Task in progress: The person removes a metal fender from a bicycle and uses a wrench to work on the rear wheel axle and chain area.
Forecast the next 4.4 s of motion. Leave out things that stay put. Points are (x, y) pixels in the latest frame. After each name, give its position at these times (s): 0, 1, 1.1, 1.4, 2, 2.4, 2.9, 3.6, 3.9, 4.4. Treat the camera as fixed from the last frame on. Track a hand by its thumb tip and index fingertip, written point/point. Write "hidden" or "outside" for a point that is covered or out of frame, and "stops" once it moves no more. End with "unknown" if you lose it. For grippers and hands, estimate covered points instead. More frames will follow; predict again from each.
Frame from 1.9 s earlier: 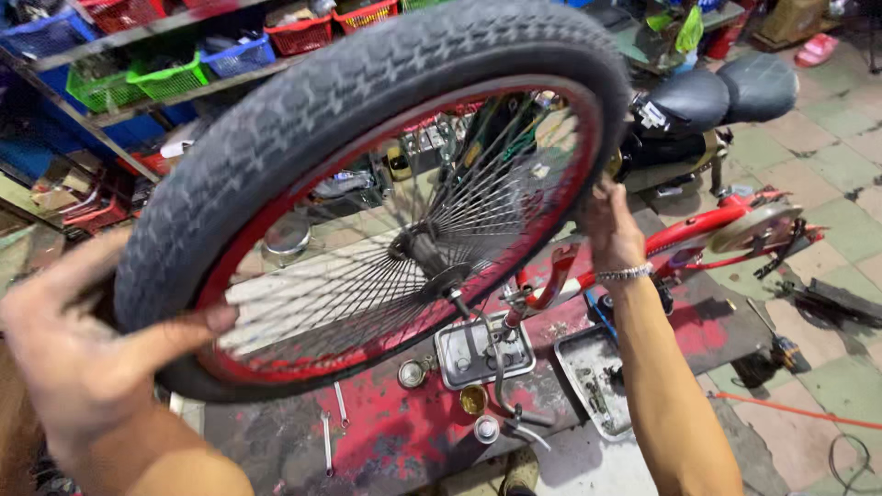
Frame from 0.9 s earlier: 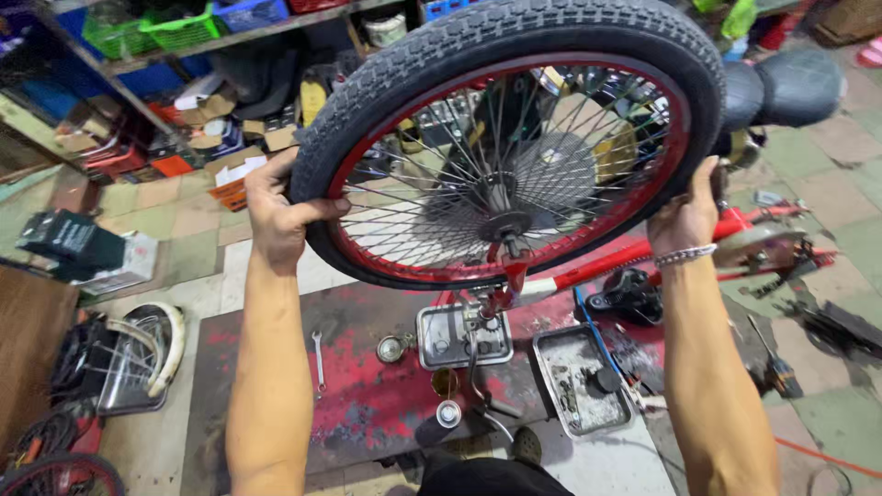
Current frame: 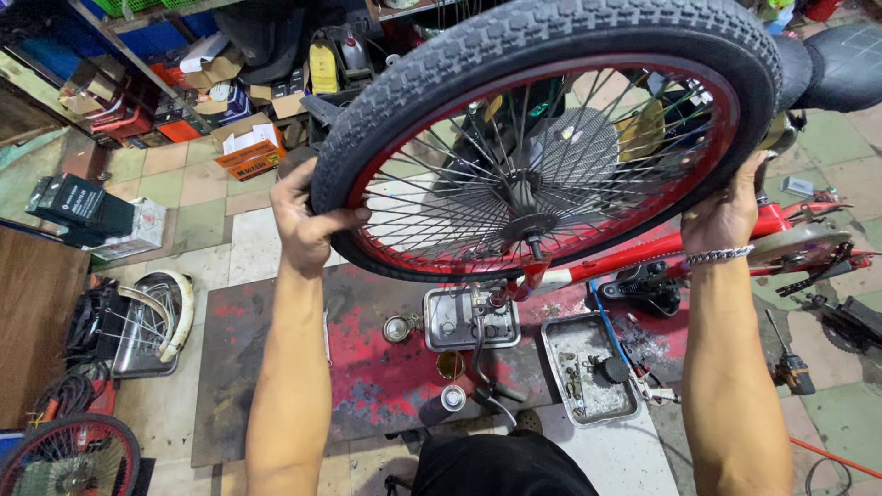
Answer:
bicycle wheel with red rim and black knobby tire: (531, 172) (504, 161) (494, 155) (489, 170) (492, 195) (486, 191) (492, 196) (490, 205) (487, 179) (487, 179)
left hand: (358, 215)/(351, 169) (338, 221)/(337, 193) (322, 229)/(336, 202) (412, 147)/(426, 146) (487, 169)/(484, 182) (479, 161)/(475, 178) (483, 169)/(477, 185) (472, 186)/(486, 185) (406, 266)/(407, 272) (477, 403)/(476, 407)
right hand: (768, 153)/(727, 128) (518, 257)/(504, 272) (527, 251)/(504, 270) (524, 256)/(510, 273) (520, 267)/(509, 278) (509, 266)/(499, 274) (510, 265)/(498, 275) (506, 274)/(489, 289) (508, 350)/(514, 362) (529, 405)/(540, 407)

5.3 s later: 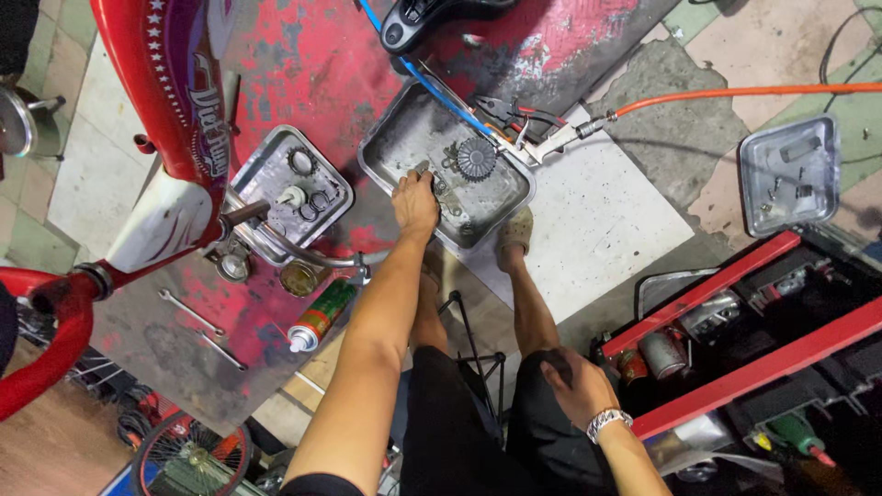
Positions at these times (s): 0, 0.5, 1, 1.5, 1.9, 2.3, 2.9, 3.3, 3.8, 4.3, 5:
rusty white metal fender with wire stays: (54, 439) (54, 439) (54, 439) (54, 439) (54, 439) (54, 439) (54, 439) (54, 439) (54, 439) (203, 307) (191, 336)
left hand: (426, 190)/(429, 172) (463, 245)/(463, 242) (396, 362)/(434, 347) (369, 368)/(382, 360) (325, 409)/(334, 399) outside/(289, 490) outside outside (198, 386)/(206, 383) (226, 326)/(228, 327) (213, 361)/(212, 361)
right hand: (545, 364)/(557, 350) (491, 321)/(496, 303) (448, 279)/(454, 264) (404, 328)/(403, 315) (373, 361)/(377, 337) (328, 442)/(331, 422) (214, 479)/(222, 463) (174, 447)/(185, 435) (185, 394)/(194, 388) (208, 395)/(218, 393) (239, 398)/(247, 397)

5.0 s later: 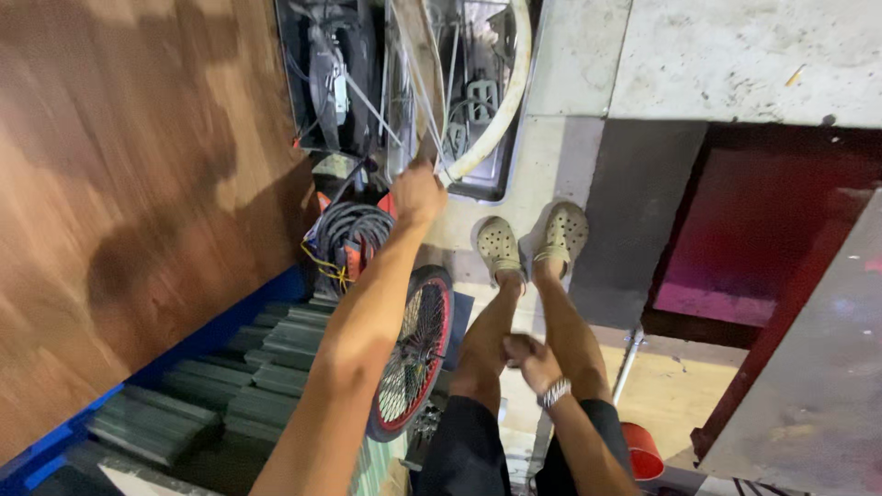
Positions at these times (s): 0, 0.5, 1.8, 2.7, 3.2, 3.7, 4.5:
rusty white metal fender with wire stays: (425, 69) (428, 139) outside outside outside outside outside
left hand: (435, 179)/(427, 174) (424, 232)/(423, 219) outside outside outside outside outside
right hand: (508, 339)/(502, 336) (471, 241)/(477, 229) outside outside outside outside outside

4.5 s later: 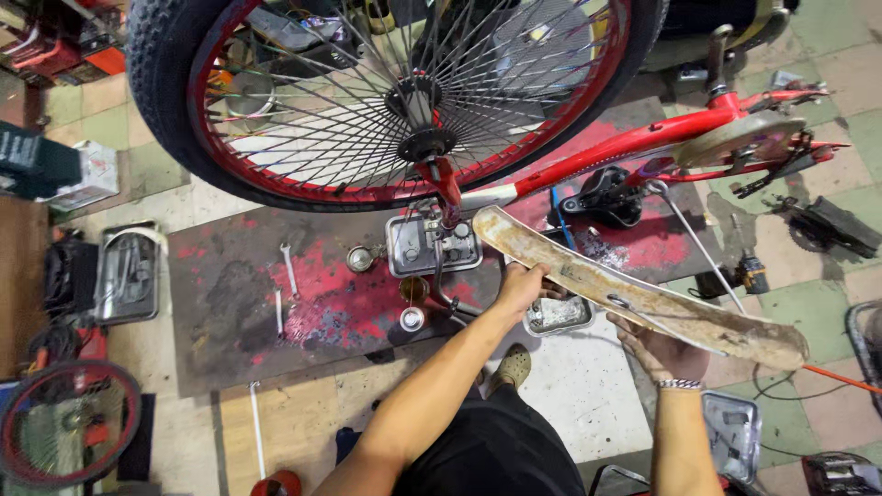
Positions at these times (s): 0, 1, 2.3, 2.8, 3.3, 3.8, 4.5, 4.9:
rusty white metal fender with wire stays: (634, 299) (614, 192) (626, 180) (606, 153) (555, 172) (553, 171) (573, 163) (664, 165)
left hand: (543, 267)/(551, 267) (473, 264)/(481, 267) (661, 241)/(652, 228) (496, 279)/(491, 277) (412, 231)/(405, 220) (409, 209)/(405, 199) (422, 221)/(418, 207) (429, 224)/(432, 218)
right hand: (702, 313)/(647, 293) (629, 184)/(646, 172) (643, 171)/(657, 163) (603, 154)/(608, 150) (534, 171)/(531, 164) (529, 176)/(524, 174) (556, 164)/(550, 165) (667, 174)/(666, 176)

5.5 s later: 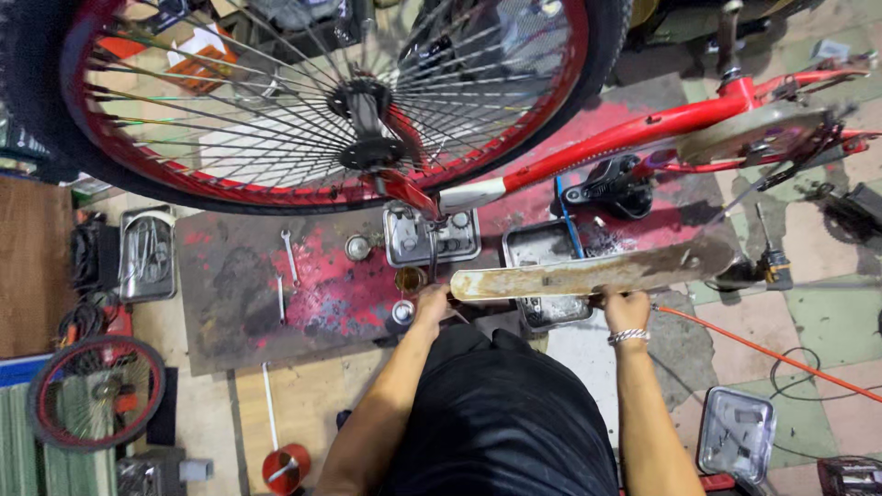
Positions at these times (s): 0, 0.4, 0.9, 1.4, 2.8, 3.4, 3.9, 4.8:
rusty white metal fender with wire stays: (599, 276) (528, 336) (455, 409) outside hidden hidden hidden hidden
left hand: (448, 286)/(452, 287) (491, 356)/(475, 316) (455, 423)/(458, 391) outside/(329, 483) (447, 392)/(451, 387) (655, 412)/(655, 411) (784, 435)/(775, 435) outside
right hand: (605, 287)/(603, 288) (534, 347)/(533, 343) (490, 395)/(482, 398) (458, 413)/(455, 407) (505, 439)/(510, 432) (653, 437)/(654, 433) (782, 462)/(779, 458) (863, 457)/(849, 451)

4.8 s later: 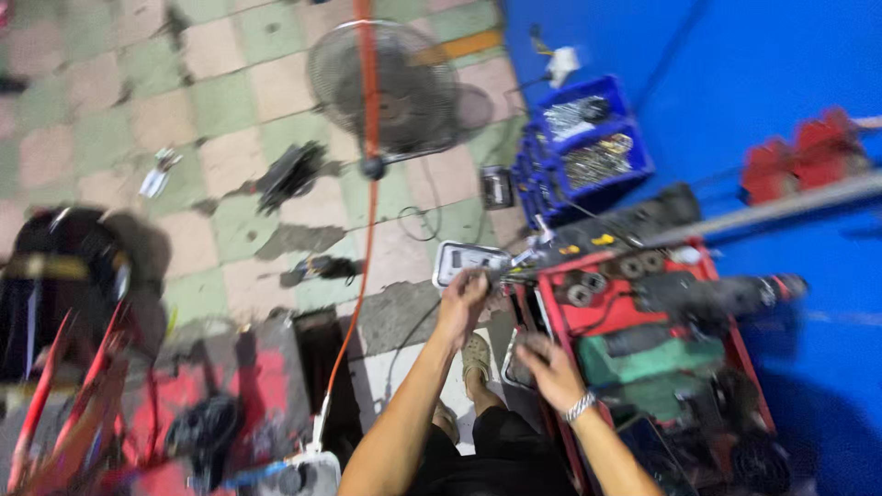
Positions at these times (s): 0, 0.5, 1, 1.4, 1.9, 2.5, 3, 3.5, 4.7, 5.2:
left hand: (482, 282)/(487, 277) outside outside outside outside outside outside outside outside outside
right hand: (521, 348)/(520, 339) (380, 492)/outside outside outside outside outside outside outside outside outside

